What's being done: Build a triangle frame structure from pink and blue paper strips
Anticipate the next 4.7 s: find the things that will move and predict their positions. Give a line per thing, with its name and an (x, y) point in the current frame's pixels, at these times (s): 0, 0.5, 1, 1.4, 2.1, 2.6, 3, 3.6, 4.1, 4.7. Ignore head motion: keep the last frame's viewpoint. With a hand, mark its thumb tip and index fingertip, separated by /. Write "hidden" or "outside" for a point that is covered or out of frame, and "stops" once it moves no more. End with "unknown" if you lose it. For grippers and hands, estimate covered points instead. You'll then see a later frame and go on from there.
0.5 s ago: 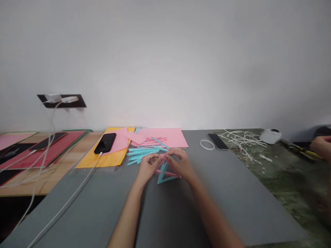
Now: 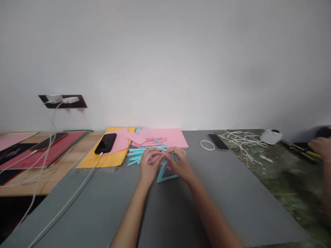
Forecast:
left hand: (163, 156)/(161, 154) (164, 156)/(164, 156) (162, 157)/(164, 156) (162, 156)/(162, 153) (147, 152)/(153, 150) (154, 153)/(156, 151) (156, 153)/(156, 150) (158, 155)/(157, 151) (158, 155)/(155, 149) (160, 157)/(158, 149)
right hand: (166, 155)/(166, 156) (166, 155)/(165, 156) (165, 157)/(166, 158) (165, 156)/(166, 158) (179, 148)/(176, 147) (182, 148)/(180, 145) (161, 156)/(158, 154) (163, 160)/(164, 159) (163, 156)/(164, 155) (164, 154)/(165, 155)

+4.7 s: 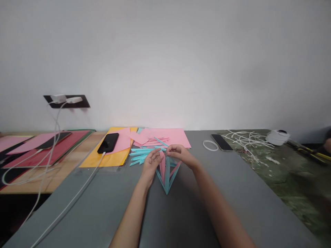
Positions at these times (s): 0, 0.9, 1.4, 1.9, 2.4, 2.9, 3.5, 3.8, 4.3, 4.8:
left hand: (163, 157)/(160, 150) (164, 157)/(161, 150) (164, 158)/(162, 151) (164, 157)/(161, 152) (165, 157)/(161, 151) (164, 157)/(161, 151) (165, 158)/(160, 150) (165, 157)/(161, 150) (165, 158)/(160, 150) (164, 156)/(164, 155)

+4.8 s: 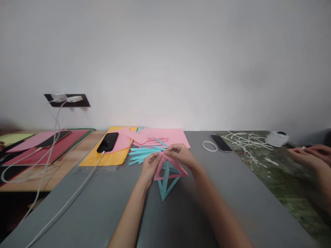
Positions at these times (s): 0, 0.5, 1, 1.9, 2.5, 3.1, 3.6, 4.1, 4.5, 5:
pink and blue paper triangle frame: (167, 176) (166, 177) (166, 177) (165, 175) (165, 176) (168, 170) (163, 168) (162, 172) stops
folded pink paper strip: hidden hidden hidden hidden hidden hidden hidden hidden (157, 143) (166, 142)
left hand: (163, 155)/(163, 155) (163, 155)/(163, 156) (163, 156)/(162, 156) (161, 155)/(161, 154) (160, 154)/(163, 151) (157, 153)/(157, 150) (147, 150)/(148, 149) (149, 151)/(148, 156) (147, 151)/(149, 153) (149, 156)/(150, 154)
right hand: (165, 153)/(165, 155) (165, 154)/(166, 156) (164, 153)/(165, 155) (163, 153)/(163, 155) (165, 157)/(164, 156) (175, 149)/(173, 151) (176, 158)/(172, 157) (175, 156)/(170, 156) (163, 146)/(162, 144) (173, 145)/(174, 146)

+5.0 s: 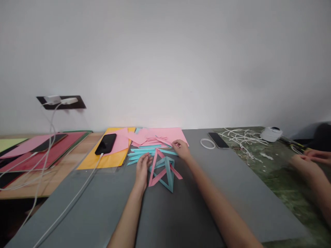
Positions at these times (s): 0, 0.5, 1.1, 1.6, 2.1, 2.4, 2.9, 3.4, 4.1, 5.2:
pink and blue paper triangle frame: (163, 171) (162, 171) (165, 167) (161, 178) (163, 175) (167, 170) stops
folded pink paper strip: (164, 142) (181, 152) (167, 151) (161, 164) (171, 150) (174, 140) (179, 149) (171, 148) (172, 144) (171, 149)
left hand: (148, 156)/(149, 155) (148, 165)/(149, 179) (154, 164)/(155, 163) (148, 160)/(150, 159) (154, 153)/(157, 155) (160, 152)/(159, 150) (159, 156)/(158, 159) (164, 157)/(164, 148) (163, 151)/(161, 145) (163, 155)/(162, 149)
right hand: (172, 144)/(172, 145) (182, 155)/(184, 154) (176, 160)/(175, 155) (173, 170)/(171, 167) (176, 157)/(174, 155) (177, 145)/(173, 147) (171, 140)/(171, 145) (172, 146)/(175, 154) (174, 146)/(173, 145) (166, 152)/(164, 154)

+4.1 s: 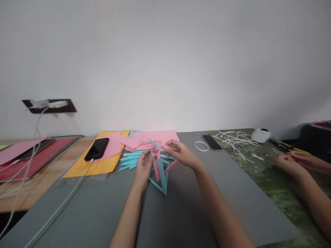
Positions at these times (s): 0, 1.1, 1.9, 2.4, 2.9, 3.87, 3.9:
folded pink paper strip: (164, 147) (163, 153) (170, 156) (169, 162) (162, 156) (159, 152) (160, 152)
right hand: (166, 149)/(165, 149) (158, 157)/(157, 159) (160, 158)/(158, 158) (160, 156)/(157, 157) (161, 155)/(157, 156) (159, 153)/(155, 148) (159, 153)/(155, 148)

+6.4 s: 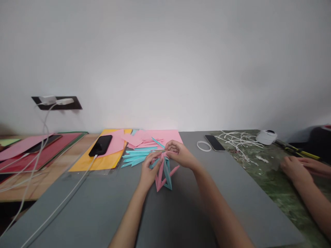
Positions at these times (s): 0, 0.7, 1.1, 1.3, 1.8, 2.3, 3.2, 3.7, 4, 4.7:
pink and blue paper triangle frame: (164, 174) (164, 173) (164, 173) (164, 174) (162, 169) (162, 171) (160, 169) stops
folded pink paper strip: (164, 154) (165, 156) (176, 158) (169, 157) (163, 157) (152, 156) (148, 156) stops
left hand: (162, 159)/(163, 154) (162, 160)/(161, 155) (162, 160)/(160, 155) (162, 160)/(160, 156) (157, 155)/(159, 157) (159, 156)/(159, 163) (159, 157)/(159, 162) (160, 157)/(159, 163) stops
right hand: (168, 155)/(166, 150) (167, 156)/(163, 152) (165, 155)/(161, 151) (165, 156)/(161, 152) (167, 148)/(165, 143) (163, 154)/(161, 147) (163, 154)/(165, 149) (162, 155)/(163, 150) (162, 155)/(165, 149) (161, 154)/(161, 152)

